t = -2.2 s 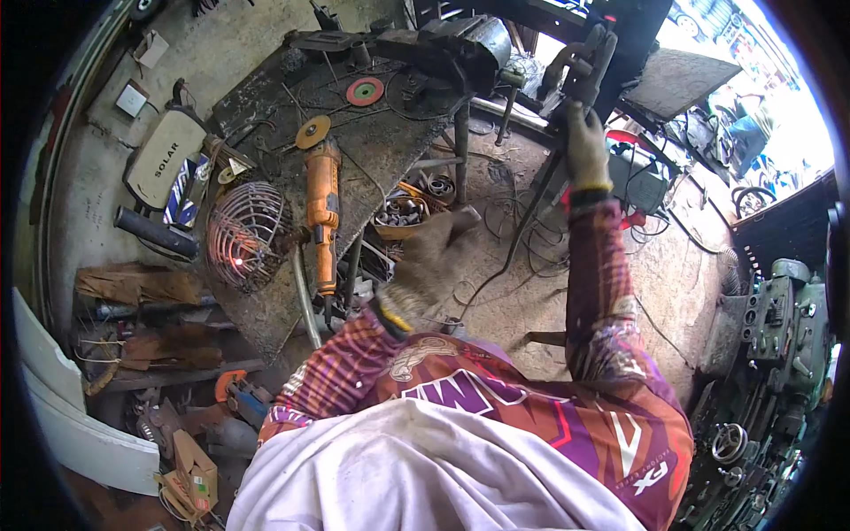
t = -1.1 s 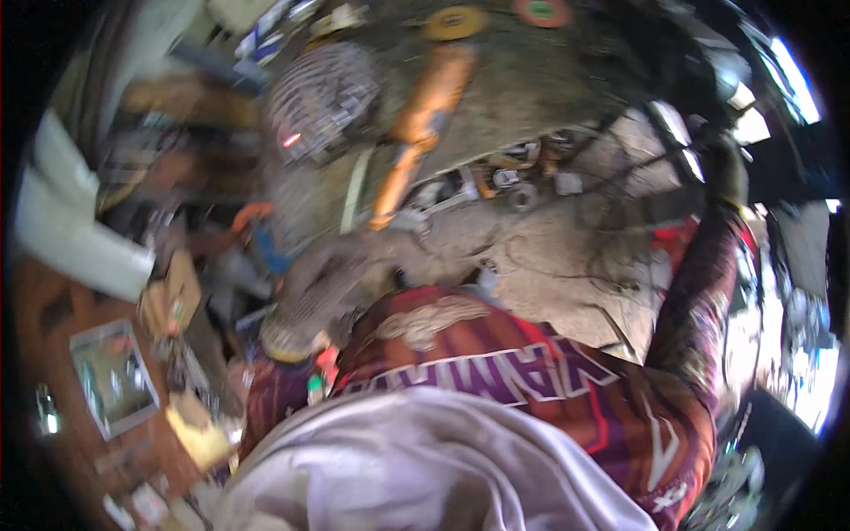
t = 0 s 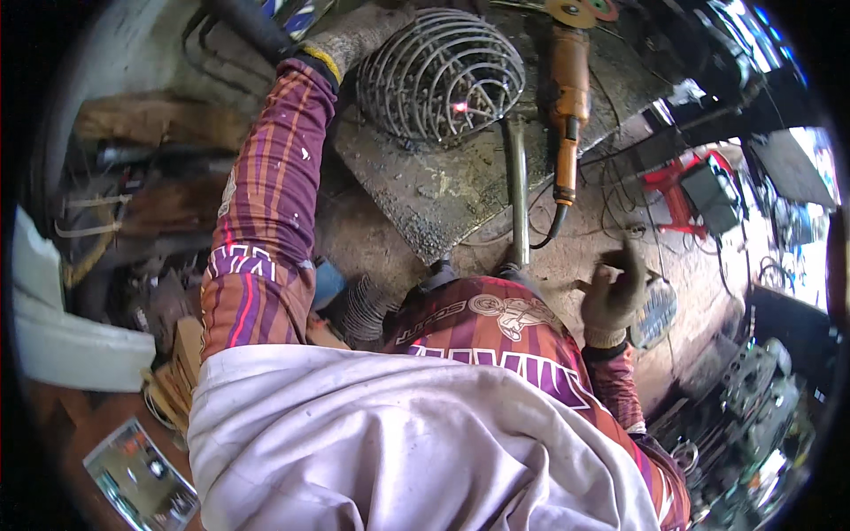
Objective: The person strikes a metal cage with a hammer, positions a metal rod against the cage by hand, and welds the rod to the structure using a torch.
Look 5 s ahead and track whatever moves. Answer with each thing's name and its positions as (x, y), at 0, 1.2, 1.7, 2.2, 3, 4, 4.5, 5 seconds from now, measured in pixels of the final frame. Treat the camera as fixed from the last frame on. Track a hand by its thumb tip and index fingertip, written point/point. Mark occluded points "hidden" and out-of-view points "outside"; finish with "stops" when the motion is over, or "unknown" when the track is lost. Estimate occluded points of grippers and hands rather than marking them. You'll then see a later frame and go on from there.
curved metal wire cage: (441, 76) (446, 67) (437, 6) (439, 130) (399, 202) (414, 185) (420, 192) (398, 173)
metal-handled hammer: (517, 173) (517, 173) (517, 173) (517, 173) (510, 187) (574, 157) (502, 217) (577, 198)
left hand: (411, 13)/(391, 9) outside/(424, 1) (314, 27)/(361, 17) (260, 150)/(258, 94) (290, 199)/(281, 190) (330, 180)/(321, 188) (332, 198)/(326, 182) (286, 185)/(273, 165)
right hand: (598, 262)/(624, 237) (567, 43)/(540, 37) (544, 105)/(525, 57) (611, 109)/(556, 130) (492, 156)/(503, 117) (564, 185)/(558, 142) (504, 255)/(510, 213) (558, 227)/(554, 194)

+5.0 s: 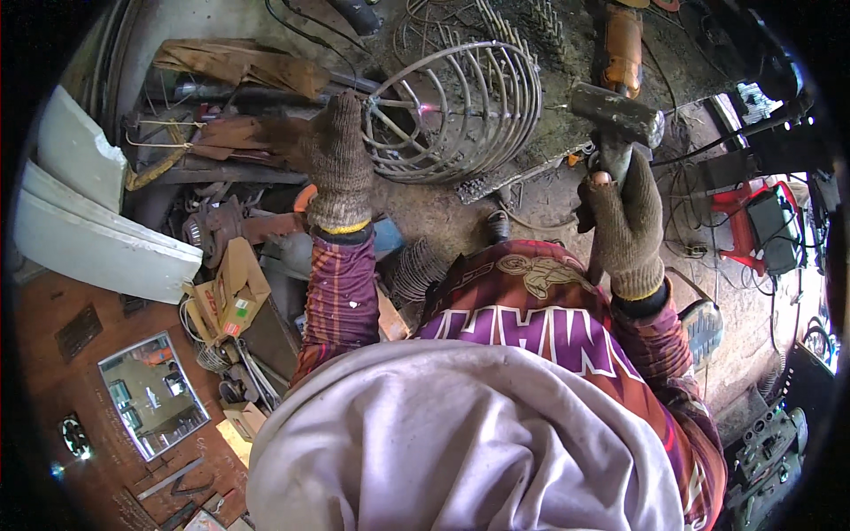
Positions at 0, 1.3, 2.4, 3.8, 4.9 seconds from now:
curved metal wire cage: (452, 113) (476, 141) (464, 134) (445, 102) (467, 107)
metal-handled hammer: (614, 149) (566, 177) (554, 166) (651, 156) (617, 147)
left hand: (350, 109)/(342, 95) (421, 141)/(395, 156) (422, 145)/(378, 162) (376, 123)/(359, 139) (368, 107)/(369, 112)
right hand: (594, 175)/(595, 148) (548, 220)/(555, 178) (546, 219)/(562, 163) (593, 225)/(607, 163) (581, 195)/(593, 141)

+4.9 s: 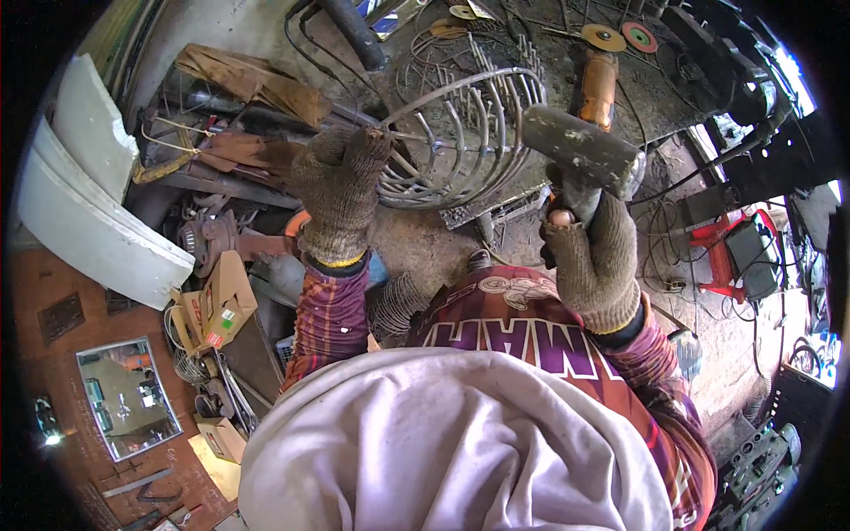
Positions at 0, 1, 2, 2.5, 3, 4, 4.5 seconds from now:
curved metal wire cage: (458, 139) (449, 122) (439, 134) (445, 134) (451, 131) stops
metal-handled hammer: (582, 173) (582, 134) (579, 167) (583, 171) (587, 170) (668, 197) (581, 168)
left hand: (376, 132)/(374, 137) (368, 121)/(359, 139) (345, 136)/(338, 128) (337, 129)/(343, 129) (343, 115)/(358, 119) (427, 126)/(406, 143) (407, 119)/(389, 133)
right hand: (551, 213)/(562, 169) (550, 176)/(565, 144) (566, 192)/(563, 165) (573, 187)/(563, 167) (576, 183)/(568, 171) (577, 213)/(585, 172) (559, 195)/(560, 163)

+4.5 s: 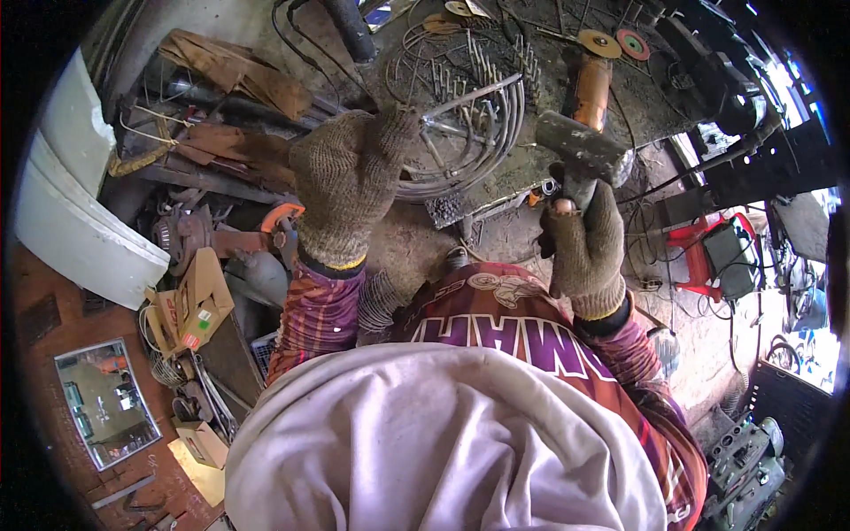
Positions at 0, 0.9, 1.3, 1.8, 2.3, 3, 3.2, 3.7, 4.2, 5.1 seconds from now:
curved metal wire cage: (458, 138) (452, 158) (454, 166) (466, 160) (464, 129) (448, 113) (442, 112) (438, 113) (450, 104) (473, 131)
metal-handled hammer: (580, 175) (576, 173) (579, 167) (585, 173) (612, 144) (526, 170) (579, 172) (534, 176) (525, 174) (601, 111)
left hand: (412, 117)/(388, 130) (380, 135)/(387, 103) (399, 123)/(394, 125) (446, 202)/(455, 183) (416, 137)/(414, 115) (401, 139)/(405, 102) (396, 141)/(398, 104) (397, 139)/(390, 98) (395, 131)/(382, 94) (359, 107)/(406, 98)
right hand: (558, 201)/(559, 168) (563, 187)/(556, 172) (567, 174)/(556, 169) (582, 149)/(570, 133) (610, 130)/(629, 101) (519, 205)/(529, 185) (528, 202)/(535, 185) (516, 206)/(520, 169) (517, 199)/(523, 170) (599, 99)/(590, 85)

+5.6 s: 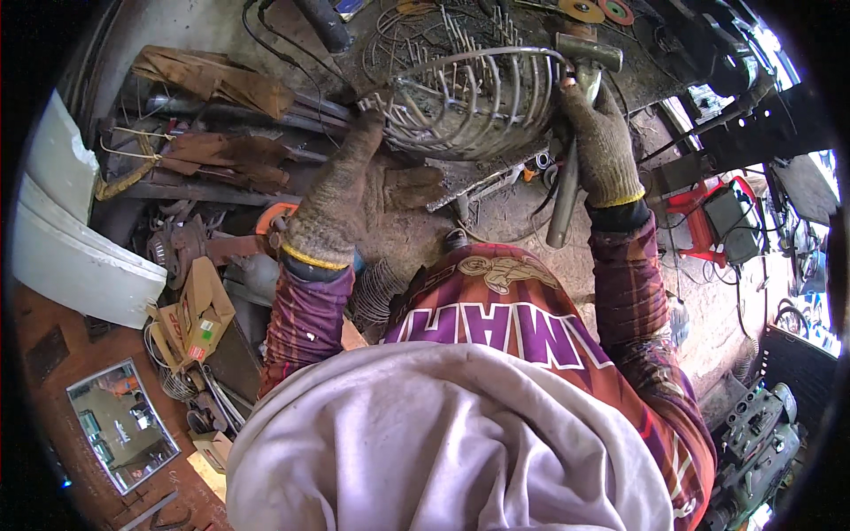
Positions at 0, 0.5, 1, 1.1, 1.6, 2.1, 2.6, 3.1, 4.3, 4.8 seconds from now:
curved metal wire cage: (465, 104) (466, 114) (463, 120) (463, 120) (456, 123) (454, 124) (447, 122) (423, 98) (426, 90) (436, 94)
metal-handled hammer: (582, 106) (571, 132) (565, 141) (565, 142) (554, 139) (552, 134) (559, 89) (513, 114) (527, 105) (571, 113)
left hand: (369, 114)/(418, 121) (401, 157)/(411, 129) (392, 144)/(400, 133) (395, 147)/(398, 135) (396, 152)/(393, 143) (376, 135)/(354, 126) (369, 119)/(356, 117) (344, 105)/(327, 110) (338, 106)/(324, 91) (342, 71)/(341, 69)
right hand: (565, 83)/(563, 82) (565, 97)/(554, 100) (557, 106)/(546, 108) (556, 108)/(545, 110) (546, 105)/(534, 109) (544, 95)/(533, 102) (553, 85)/(548, 81) (523, 131)/(496, 126) (543, 113)/(507, 112) (580, 108)/(545, 108)

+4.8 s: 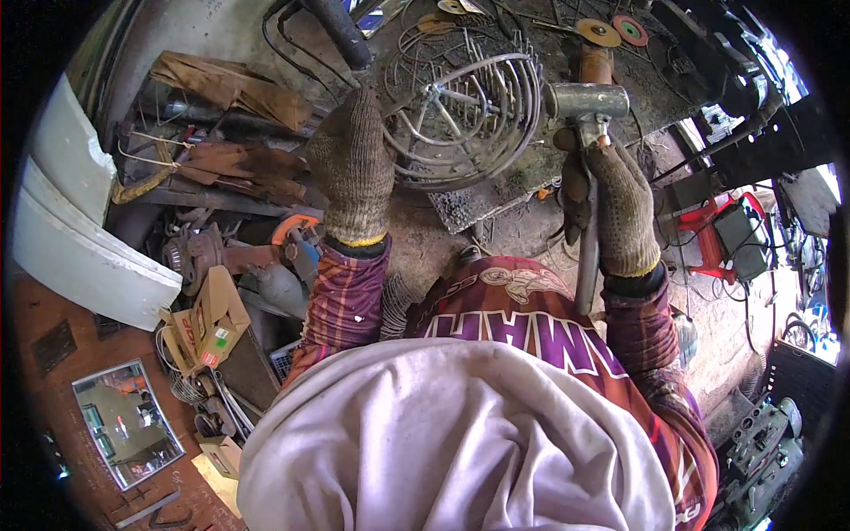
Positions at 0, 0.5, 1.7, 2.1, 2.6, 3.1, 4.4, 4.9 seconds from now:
curved metal wire cage: (458, 122) (455, 134) (461, 159) (467, 151) (460, 144) (466, 150) (459, 150) (440, 146)
metal-handled hammer: (588, 146) (580, 162) (557, 166) (590, 158) (549, 157) (596, 154) (595, 173) (593, 174)
left hand: (367, 97)/(364, 93) (374, 102)/(373, 108) (394, 129)/(390, 101) (381, 119)/(385, 125) (365, 126)/(374, 120) (386, 115)/(381, 114) (348, 130)/(358, 125) (324, 136)/(342, 131)
right hand: (598, 142)/(563, 139) (585, 154)/(554, 151) (564, 163)/(531, 160) (590, 164)/(554, 153) (574, 160)/(543, 158) (602, 153)/(568, 148) (597, 162)/(577, 158) (588, 157)/(580, 149)

